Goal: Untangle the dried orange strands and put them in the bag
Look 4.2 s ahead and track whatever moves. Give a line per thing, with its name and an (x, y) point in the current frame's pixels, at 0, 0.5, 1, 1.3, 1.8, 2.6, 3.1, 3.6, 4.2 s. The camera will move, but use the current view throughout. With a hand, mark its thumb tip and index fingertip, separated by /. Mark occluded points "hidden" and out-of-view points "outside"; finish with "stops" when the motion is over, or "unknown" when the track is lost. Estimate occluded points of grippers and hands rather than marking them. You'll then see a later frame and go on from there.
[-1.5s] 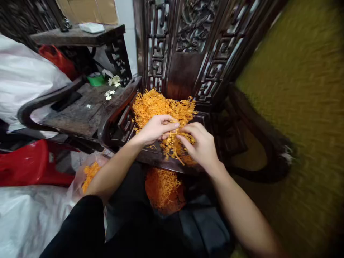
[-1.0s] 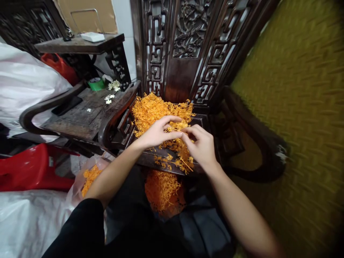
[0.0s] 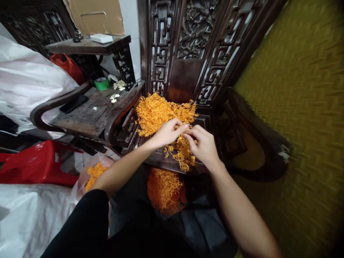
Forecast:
branching orange strand: (182, 145) (182, 145) (187, 143) (184, 146) (192, 144) (197, 141) (198, 145) (211, 139) (190, 147)
left hand: (186, 125)/(183, 129) (183, 115)/(180, 123) (177, 111)/(174, 115) (193, 122)/(183, 130) (176, 112)/(178, 114) (192, 128)/(190, 129) (204, 137)/(196, 140) (201, 135)/(193, 138) (188, 130)/(187, 130)
right hand: (184, 135)/(183, 138) (185, 130)/(184, 133) (193, 137)/(191, 137) (186, 139)/(183, 139) (198, 130)/(195, 132) (209, 123)/(209, 123) (208, 122)/(207, 125) (229, 113)/(227, 117) (199, 125)/(197, 125)

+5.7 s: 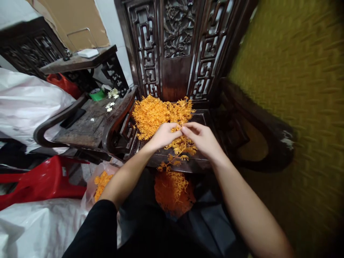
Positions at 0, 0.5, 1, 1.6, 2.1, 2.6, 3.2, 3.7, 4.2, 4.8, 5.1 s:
branching orange strand: (181, 142) (189, 139) (184, 138) (199, 137) (191, 136) (218, 134) (195, 135) (193, 135) (211, 133) (201, 132) (201, 136)
small handful of orange tufts: hidden hidden hidden hidden hidden hidden (177, 130) (179, 128) (177, 133) (176, 131) (147, 133)
left hand: (186, 130)/(182, 135) (179, 125)/(176, 131) (165, 107)/(172, 116) (169, 111)/(173, 111) (191, 128)/(180, 135) (181, 141)/(174, 149) (189, 137)/(186, 123) (188, 131)/(186, 136) (182, 130)/(180, 134) (179, 134)/(179, 141) (150, 138)/(151, 147)
right hand: (183, 127)/(182, 124) (185, 129)/(191, 134) (179, 127)/(188, 134) (201, 120)/(204, 125) (195, 124)/(197, 127) (229, 108)/(234, 114) (203, 123)/(210, 129) (197, 122)/(201, 127) (225, 114)/(230, 120) (217, 117)/(218, 124) (202, 130)/(210, 132)

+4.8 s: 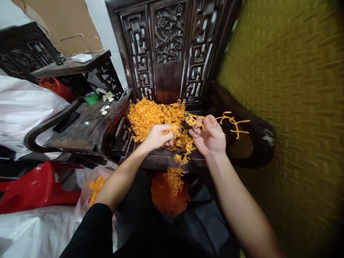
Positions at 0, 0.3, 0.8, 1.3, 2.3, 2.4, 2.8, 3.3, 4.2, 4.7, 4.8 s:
branching orange strand: (191, 133) (191, 136) (177, 147) (164, 159) (193, 143) (194, 143) (204, 152) (192, 134) (169, 136) (170, 141) (170, 142)
small handful of orange tufts: (169, 133) (141, 135) (97, 197) hidden hidden hidden hidden hidden hidden hidden hidden
left hand: (172, 135)/(172, 141) (143, 139)/(145, 148) (105, 188)/(100, 194) (140, 170)/(142, 163) unknown
right hand: (204, 118)/(206, 125) (192, 131)/(199, 132) unknown

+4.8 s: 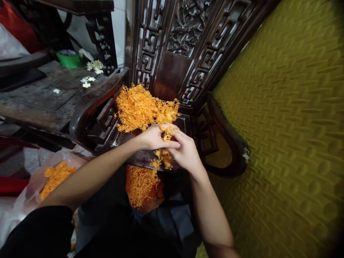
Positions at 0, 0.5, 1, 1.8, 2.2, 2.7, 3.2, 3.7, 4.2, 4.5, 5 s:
branching orange strand: (165, 142) (170, 141) (171, 139) (177, 138) (171, 143) (171, 145) (192, 137) (169, 140) (171, 146) (193, 143) (170, 141)
left hand: (176, 145)/(178, 134) (174, 139)/(176, 130) (172, 140)/(173, 132) (170, 123)/(168, 121) (181, 131)/(173, 128) (176, 141)/(168, 137) (178, 135)/(162, 145) (172, 119)/(175, 121) (178, 131)/(170, 134) (147, 93)/(148, 108) (173, 117)/(173, 119)
right hand: (167, 145)/(163, 133) (175, 140)/(175, 133) (176, 136)/(177, 131) (180, 130)/(181, 130) (176, 134)/(174, 137) (176, 133)/(177, 139) (208, 123)/(208, 134) (176, 136)/(173, 135) (179, 131)/(177, 137) (207, 128)/(206, 133) (178, 134)/(177, 137)

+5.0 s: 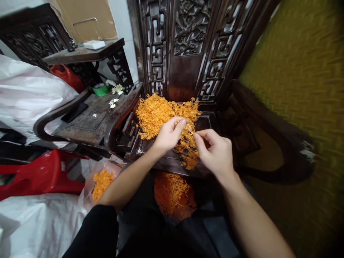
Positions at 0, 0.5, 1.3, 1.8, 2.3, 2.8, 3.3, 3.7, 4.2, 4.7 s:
branching orange strand: (188, 143) (187, 147) (191, 152) (195, 155) (202, 145) (187, 146) (186, 149) (190, 149) (203, 143) (191, 189)

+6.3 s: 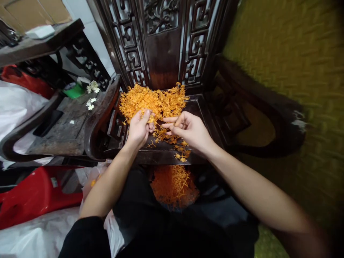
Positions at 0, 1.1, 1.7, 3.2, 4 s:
tangled orange sprig: (164, 133) (171, 130) (170, 129) (170, 131) (167, 129)
left hand: (149, 106)/(148, 111) (160, 111)/(165, 113) (165, 117)/(163, 117) (160, 114)/(158, 113) (151, 110)/(152, 110)
right hand: (168, 126)/(177, 126) (163, 123)/(164, 124) (171, 116)/(175, 122) (158, 119)/(160, 122) (160, 124)/(155, 123)

